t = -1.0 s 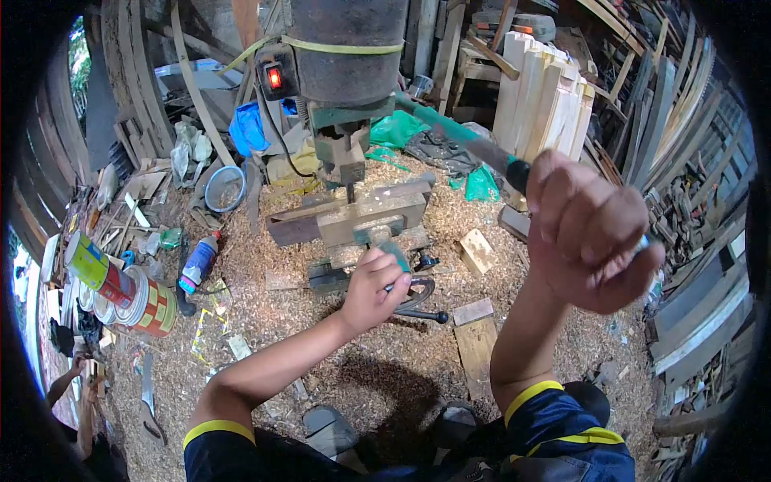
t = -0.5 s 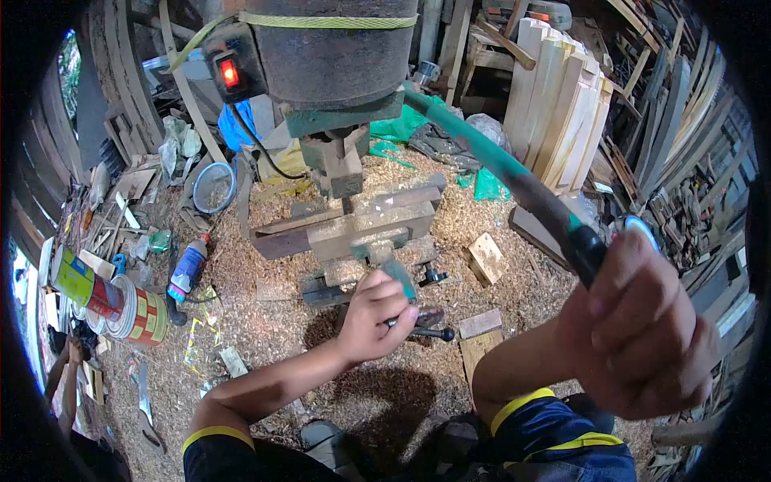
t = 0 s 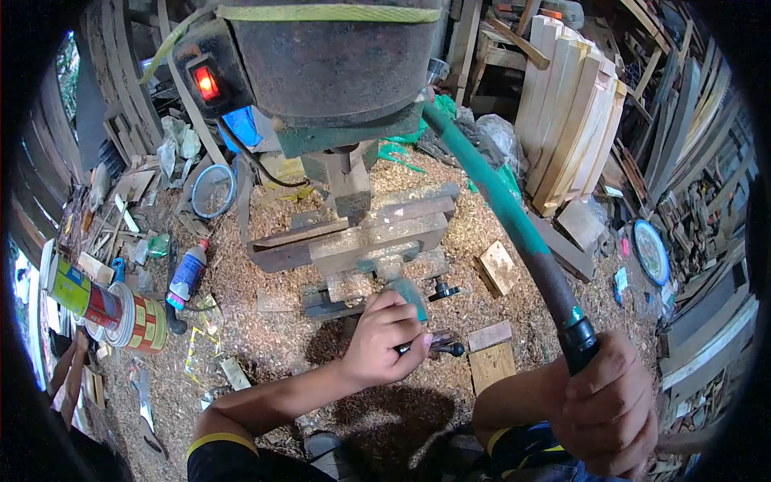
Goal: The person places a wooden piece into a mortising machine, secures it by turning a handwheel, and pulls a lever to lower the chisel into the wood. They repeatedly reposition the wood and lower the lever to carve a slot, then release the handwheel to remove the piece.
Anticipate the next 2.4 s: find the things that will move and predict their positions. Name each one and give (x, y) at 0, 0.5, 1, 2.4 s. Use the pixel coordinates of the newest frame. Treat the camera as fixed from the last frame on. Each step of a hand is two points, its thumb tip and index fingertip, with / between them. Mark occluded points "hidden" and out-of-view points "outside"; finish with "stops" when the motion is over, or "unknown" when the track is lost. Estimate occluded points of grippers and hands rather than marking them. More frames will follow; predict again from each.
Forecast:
green machine lever with black grip: (518, 229) (547, 288) hidden hidden
right hand: (640, 453)/(588, 447) (655, 477)/(593, 461) unknown

